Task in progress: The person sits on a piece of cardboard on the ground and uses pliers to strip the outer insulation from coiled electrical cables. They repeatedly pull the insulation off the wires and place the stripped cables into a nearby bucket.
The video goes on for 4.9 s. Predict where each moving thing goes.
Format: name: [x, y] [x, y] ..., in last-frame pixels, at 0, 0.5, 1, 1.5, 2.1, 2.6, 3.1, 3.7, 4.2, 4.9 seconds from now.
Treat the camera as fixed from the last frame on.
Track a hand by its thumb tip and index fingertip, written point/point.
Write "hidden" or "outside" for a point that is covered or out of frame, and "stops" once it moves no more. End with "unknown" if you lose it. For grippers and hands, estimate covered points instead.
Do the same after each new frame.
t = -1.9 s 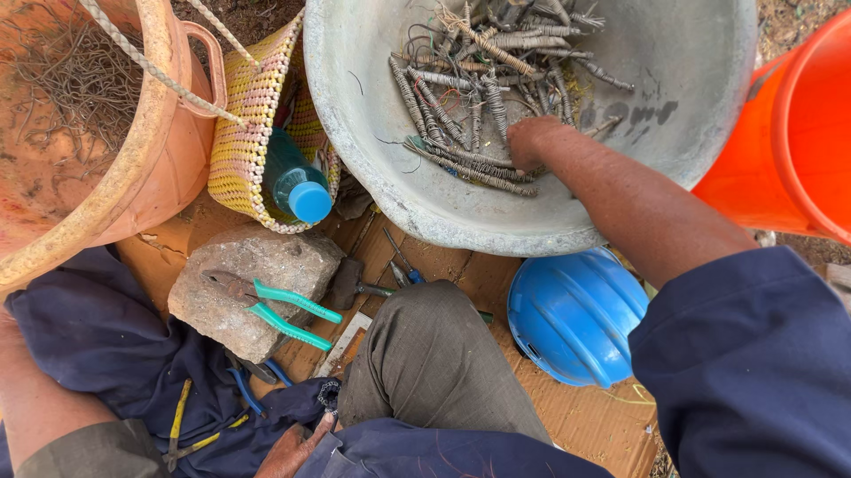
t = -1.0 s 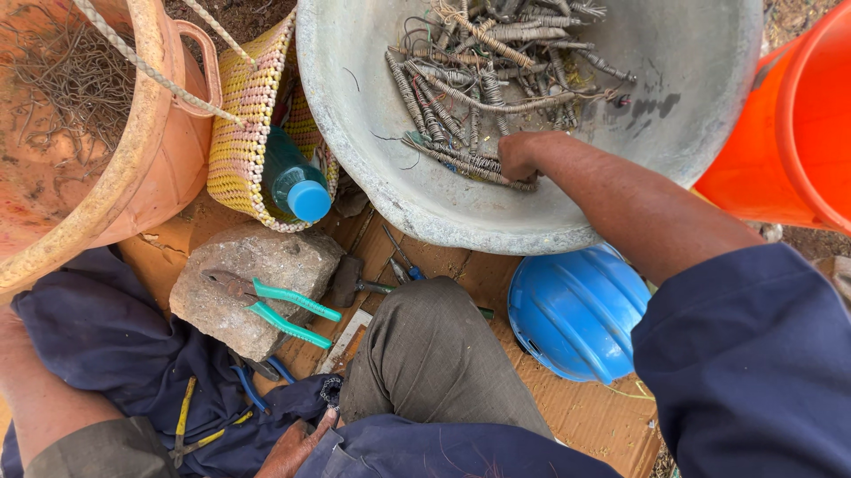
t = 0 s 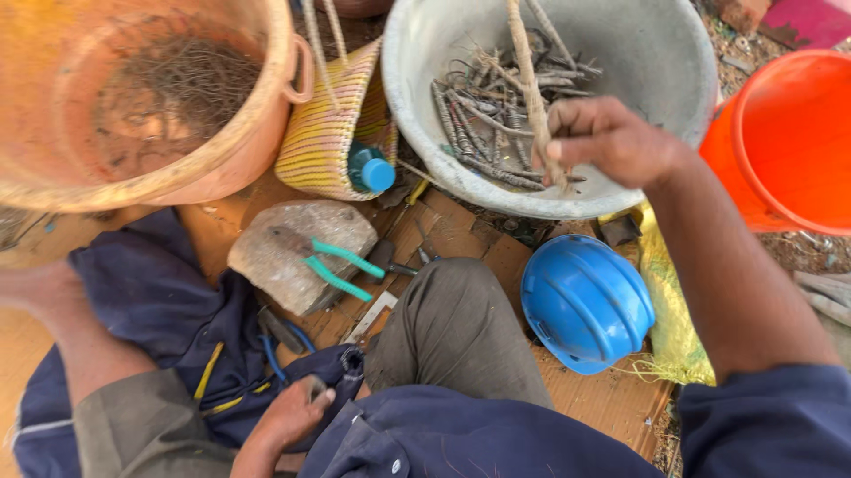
green-handled pliers: [320, 258] [320, 258] [320, 258] [330, 223] outside outside outside [302, 464] [320, 432] [317, 429]
wire-wrapped cable piece: [533, 96] [259, 352] [194, 419] [187, 477] outside outside outside outside outside [245, 469]
right hand: [547, 156]/[537, 157] [327, 408]/[319, 403] [362, 288]/[360, 271] [374, 238]/[371, 219] outside outside outside [373, 441]/[372, 419] [392, 352]/[363, 363] [376, 407]/[378, 388]

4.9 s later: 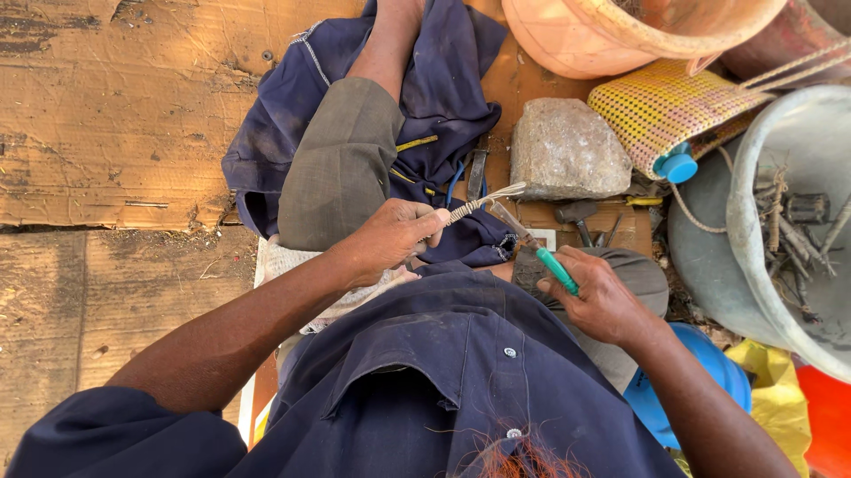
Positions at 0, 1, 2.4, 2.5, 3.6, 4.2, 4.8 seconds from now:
green-handled pliers: [537, 248] [562, 240] [570, 249] [553, 261] [526, 245] [549, 208] [534, 240]
wire-wrapped cable piece: [448, 218] [443, 239] [437, 203] [438, 207] [447, 205] [446, 222] [435, 206]
left hand: [446, 210]/[432, 242] [441, 232]/[405, 250] [429, 204]/[404, 231] [430, 205]/[404, 233] [449, 214]/[435, 219] [442, 220]/[416, 243] [432, 196]/[427, 230]
right hand: [541, 281]/[549, 273] [574, 276]/[584, 266] [577, 290]/[566, 280] [561, 297]/[550, 296] [526, 285]/[538, 284] [605, 233]/[594, 216] [534, 278]/[548, 276]

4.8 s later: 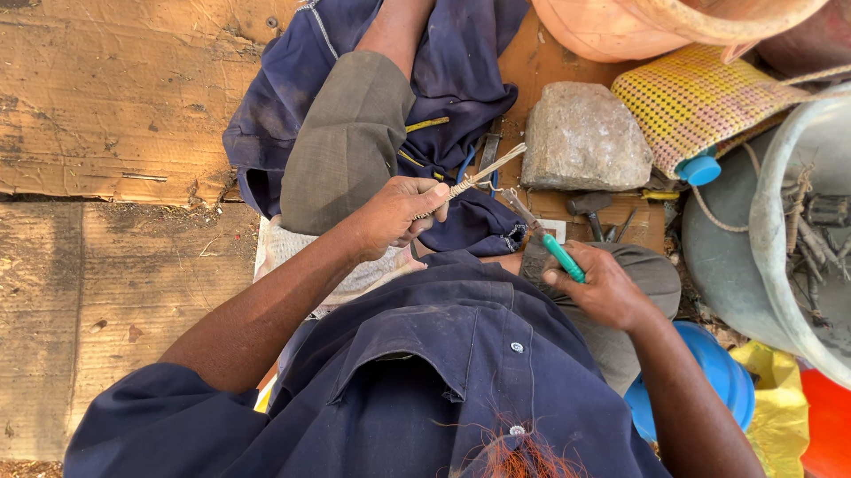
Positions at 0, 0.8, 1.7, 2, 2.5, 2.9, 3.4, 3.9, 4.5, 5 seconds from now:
green-handled pliers: [545, 236] [569, 195] [538, 223] [524, 212] [531, 187] [530, 185] [651, 26] outside outside outside
wire-wrapped cable piece: [445, 197] [446, 182] [462, 141] [480, 138] [490, 163] [494, 155] outside outside outside [506, 68]
left hand: [443, 186]/[435, 221] [442, 183]/[424, 206] [464, 145]/[460, 164] [481, 151]/[476, 161] [498, 172]/[489, 173] [500, 168]/[495, 161] [602, 7]/[588, 10] outside outside [519, 47]/[520, 70]
right hand: [542, 275]/[557, 273] [603, 242]/[611, 220] [524, 259]/[527, 246] [538, 252]/[502, 245] [553, 220]/[502, 211] [533, 222]/[512, 232] [624, 76]/[606, 84] outside outside outside/[664, 8]

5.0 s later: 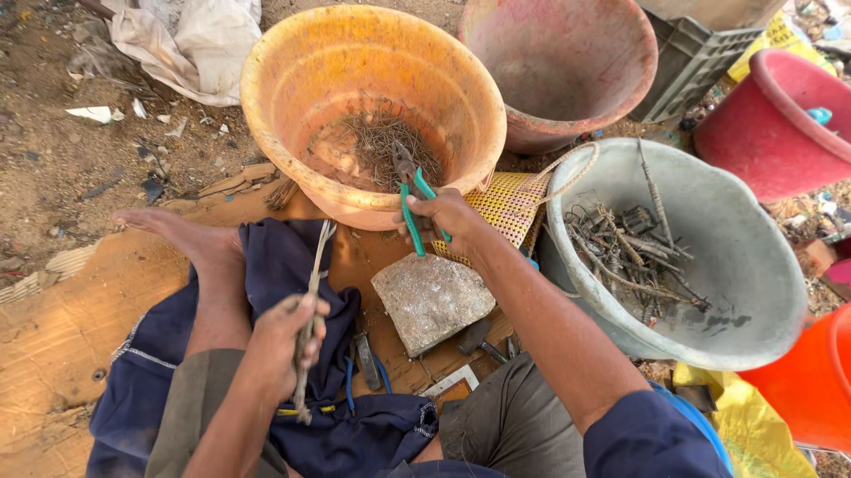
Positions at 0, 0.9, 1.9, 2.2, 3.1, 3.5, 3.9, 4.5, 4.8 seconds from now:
green-handled pliers: [414, 189] [384, 363] [377, 364] [377, 365] [375, 371] [389, 366] [390, 370] [391, 366] [384, 377]
wire-wrapped cable piece: [308, 319] [301, 424] [301, 423] [300, 424] [300, 425] [310, 419] [313, 423] [310, 420] [301, 427]
left hand: [309, 300]/[322, 311] [299, 403]/[317, 405] [298, 403]/[319, 405] [296, 404]/[319, 407] [296, 406]/[318, 408] [307, 400]/[328, 402] [309, 409]/[329, 406] [307, 406]/[328, 404] [298, 408]/[318, 409]
right hand: [410, 198]/[404, 206] [388, 383]/[399, 383] [386, 384]/[398, 385] [386, 385]/[397, 385] [385, 390]/[393, 387] [393, 384]/[401, 381] [395, 392]/[406, 389] [395, 387]/[402, 381] [388, 389]/[391, 384]

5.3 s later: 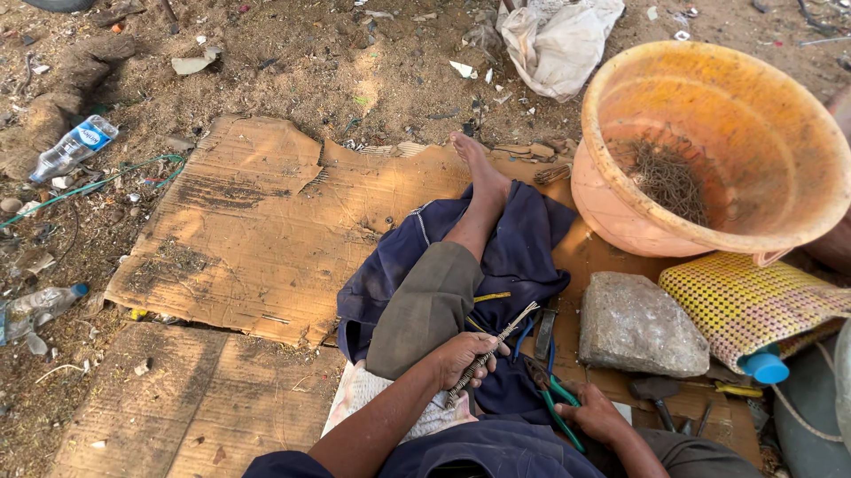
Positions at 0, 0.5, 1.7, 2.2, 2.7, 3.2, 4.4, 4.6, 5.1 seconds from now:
green-handled pliers: [549, 390] [538, 379] [591, 389] [585, 381] [588, 391] [575, 386] [575, 398] [574, 396] [575, 406]
wire-wrapped cable piece: [487, 355] [482, 349] [517, 320] [520, 330] [524, 335] [513, 333] [512, 337] [518, 345] [512, 356]
left hand: [495, 337]/[505, 352] [491, 331]/[505, 344] [508, 325]/[527, 317] [521, 348]/[526, 324] [527, 362]/[532, 325] [508, 340]/[519, 341] [502, 342]/[519, 357] [509, 349]/[522, 359] [505, 356]/[514, 377]
right hand: [558, 407]/[559, 390] [532, 420]/[555, 395] [572, 433]/[570, 395] [572, 428]/[582, 381] [572, 431]/[580, 402] [565, 437]/[575, 395] [564, 451]/[570, 404] [564, 446]/[572, 399] [565, 451]/[573, 426]

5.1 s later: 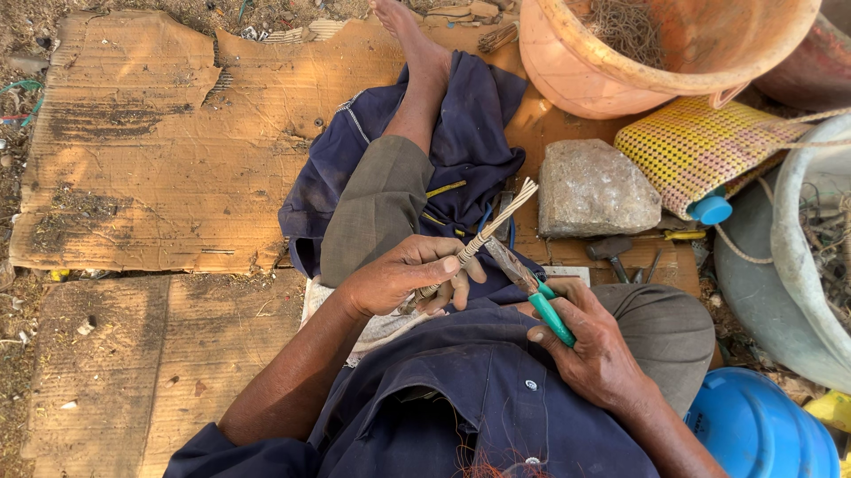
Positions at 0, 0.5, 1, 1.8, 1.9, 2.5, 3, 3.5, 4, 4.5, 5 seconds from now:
green-handled pliers: [535, 291] [537, 287] [583, 275] [592, 264] [591, 271] [593, 269] [566, 267] [575, 275] [571, 231] [546, 277] [570, 193]
wire-wrapped cable piece: [464, 256] [459, 239] [467, 264] [465, 281] [467, 272] [470, 210] [476, 237] [464, 230] [457, 268] [450, 216] [463, 245]
left hand: [456, 259]/[470, 277] [469, 249]/[456, 253] [459, 279]/[466, 269] [473, 297]/[466, 283] [476, 285]/[462, 277] [473, 210]/[471, 237] [476, 229]/[477, 266] [481, 236]/[467, 238] [467, 283]/[462, 272] [463, 220]/[449, 224] [477, 251]/[463, 247]
right hand: [528, 336]/[534, 310] [536, 338]/[544, 325] [637, 308]/[618, 272] [645, 295]/[620, 266] [628, 309]/[599, 281] [584, 312]/[583, 288] [565, 312]/[554, 277] [577, 321]/[581, 305] [643, 252]/[610, 232] [550, 326]/[554, 322] [621, 236]/[605, 216]

